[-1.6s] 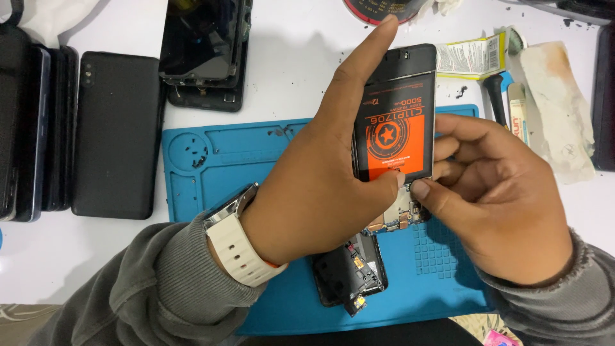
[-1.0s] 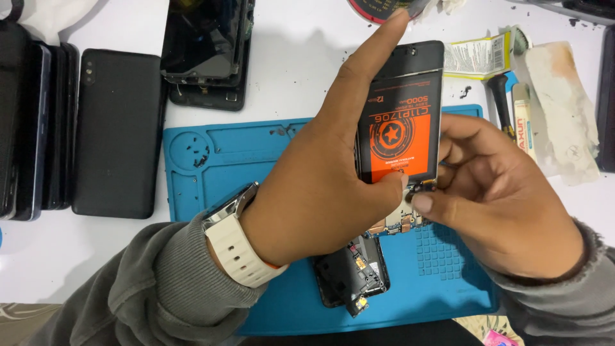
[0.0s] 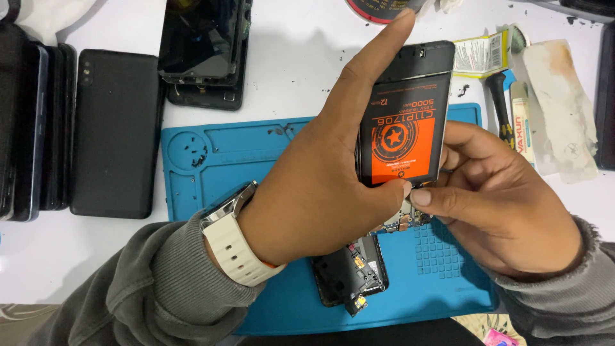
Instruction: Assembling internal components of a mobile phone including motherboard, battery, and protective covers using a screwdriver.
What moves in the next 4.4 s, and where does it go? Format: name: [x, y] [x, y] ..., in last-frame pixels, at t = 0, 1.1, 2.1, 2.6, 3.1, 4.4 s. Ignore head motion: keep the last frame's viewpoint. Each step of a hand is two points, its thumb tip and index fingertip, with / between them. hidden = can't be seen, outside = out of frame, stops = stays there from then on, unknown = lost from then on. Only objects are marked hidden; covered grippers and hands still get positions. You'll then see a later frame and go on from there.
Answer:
opened phone with orange battery: [402, 139] [391, 148] [393, 145] [394, 147] [394, 143] [399, 139]
left hand: [393, 185]/[411, 19] [390, 180]/[387, 39] [388, 180]/[388, 34] [393, 182]/[388, 35] [388, 180]/[393, 27] [391, 182]/[409, 28]
right hand: [415, 200]/[405, 134] [415, 191]/[391, 135] [430, 188]/[402, 133] [421, 189]/[406, 138] [416, 200]/[405, 140] [412, 203]/[411, 139]

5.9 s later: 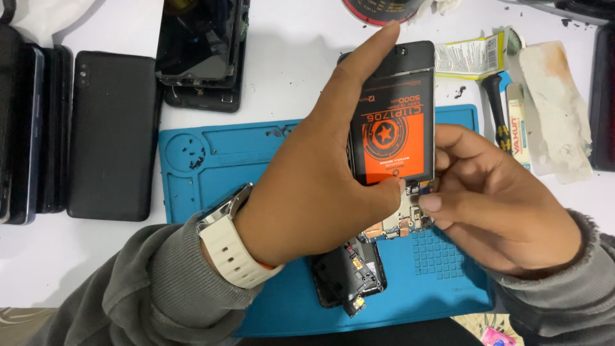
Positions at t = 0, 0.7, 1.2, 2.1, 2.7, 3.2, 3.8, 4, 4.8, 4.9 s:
opened phone with orange battery: [393, 142] [394, 142] [393, 144] [392, 144] [393, 144] [391, 142] [395, 144] [399, 147] [389, 148] [389, 156]
left hand: [384, 182]/[398, 28] [379, 182]/[399, 29] [379, 186]/[399, 31] [379, 184]/[398, 32] [383, 183]/[397, 31] [383, 176]/[368, 6] [387, 184]/[372, 6] [387, 193]/[380, 9] [385, 176]/[349, 34] [393, 175]/[349, 47]
right hand: [424, 204]/[409, 149] [423, 194]/[412, 153] [413, 193]/[398, 143] [416, 201]/[401, 139] [411, 200]/[400, 140] [417, 207]/[403, 148] [412, 204]/[409, 152] [413, 206]/[411, 156] [455, 177]/[415, 122] [462, 177]/[476, 98]

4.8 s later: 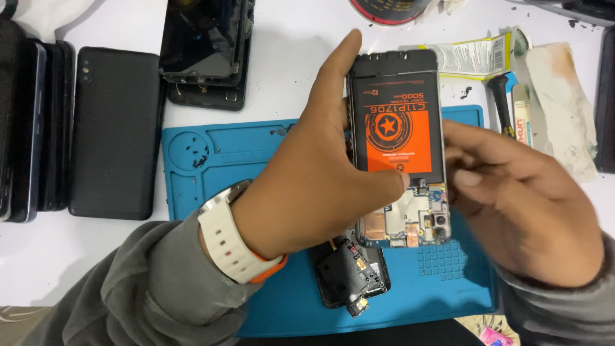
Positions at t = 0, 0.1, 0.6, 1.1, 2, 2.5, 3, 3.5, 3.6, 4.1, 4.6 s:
opened phone with orange battery: [398, 149] [398, 157] [431, 173] [424, 175] [418, 180] [415, 180] [417, 181] [425, 186] [423, 180] [437, 157] [437, 188]
left hand: [395, 178]/[359, 32] [403, 176]/[358, 46] [408, 228]/[460, 112] [399, 217]/[457, 128] [397, 216]/[444, 160] [395, 217]/[449, 157] [392, 214]/[460, 144] [396, 217]/[450, 116] [390, 210]/[412, 110] [399, 136]/[405, 102] [401, 139]/[379, 122]
right hand: [464, 179]/[423, 123] [470, 178]/[486, 99] [449, 224]/[443, 219] [454, 218]/[434, 218] [460, 228]/[441, 230] [443, 230]/[431, 217] [438, 214]/[422, 217] [436, 199]/[428, 159] [439, 197]/[424, 152] [411, 221]/[465, 98] [464, 189]/[457, 163]

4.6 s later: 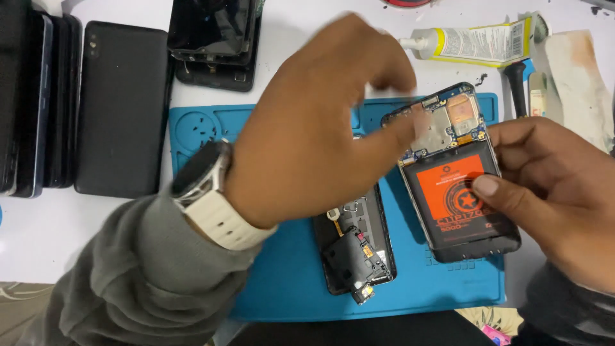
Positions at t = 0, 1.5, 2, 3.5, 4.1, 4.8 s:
opened phone with orange battery: [452, 175] [441, 184] stops
black plastic motherboard cover: [353, 262] [379, 85] [384, 91] [390, 106] [391, 111] [389, 131]
round fingerprint sensor with flex cable: [334, 219] [334, 219] [345, 234] [358, 231] [360, 231] [370, 247]
left hand: [421, 118]/[400, 99] [372, 68]/[358, 76] [376, 76]/[365, 83] [384, 90]/[371, 104] [384, 93]/[371, 109] [374, 117]/[375, 118]
right hand: [478, 178]/[471, 152] [358, 243]/[347, 224] [353, 229]/[344, 230] [366, 240]/[357, 231] [370, 243]/[380, 239] [374, 245]/[374, 244]

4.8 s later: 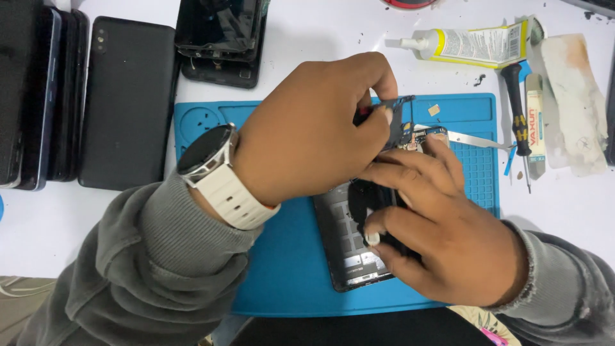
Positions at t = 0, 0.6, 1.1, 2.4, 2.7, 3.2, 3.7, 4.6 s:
opened phone with orange battery: [419, 146] [419, 146] [419, 146] [419, 146] [419, 146] [419, 146] [419, 146] [446, 184]
black plastic motherboard cover: [392, 122] [361, 162] [364, 177] hidden hidden hidden hidden hidden
left hand: [377, 111]/[378, 111] [346, 147]/[348, 145] [354, 156]/[316, 154] [405, 158]/[407, 181] [421, 157]/[407, 196] [422, 167]/[416, 189] [404, 171]/[408, 192] [401, 190]/[405, 190]
right hand: [376, 238]/[376, 236] [376, 242]/[366, 249] [361, 261]/[364, 260] [511, 148]/[516, 123] [465, 185]/[469, 164] [472, 185]/[457, 167] [481, 147]/[482, 126] [502, 195]/[479, 195]

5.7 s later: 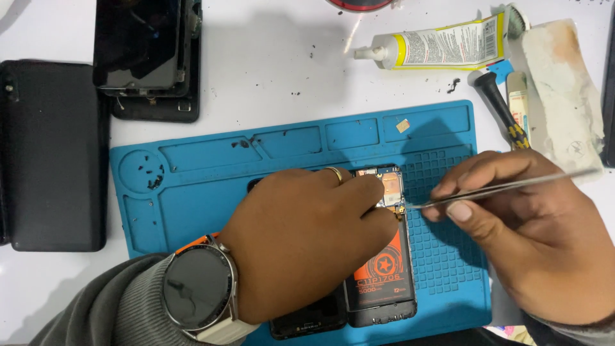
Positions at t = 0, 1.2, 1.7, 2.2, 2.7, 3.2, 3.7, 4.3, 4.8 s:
black plastic motherboard cover: hidden hidden hidden hidden hidden hidden [308, 228] [301, 212] [330, 215]
metal tweezers: [500, 187] [486, 185] [486, 187] [482, 194] [481, 191] [481, 187] [481, 180] [485, 179] [508, 180]
left hand: [354, 224]/[350, 236] [355, 223]/[354, 232] [355, 225]/[354, 233] [351, 226]/[355, 234] [346, 227]/[357, 233] [344, 225]/[354, 235] [313, 194]/[293, 190] [277, 235]/[290, 191] [331, 220]/[322, 218]
right hand: [455, 209]/[462, 192] [444, 202]/[450, 198] [440, 202]/[448, 205] [431, 212]/[438, 210] [432, 208]/[434, 207] [433, 204]/[431, 209] [438, 201]/[450, 194] [441, 200]/[451, 191] [491, 204]/[480, 183]

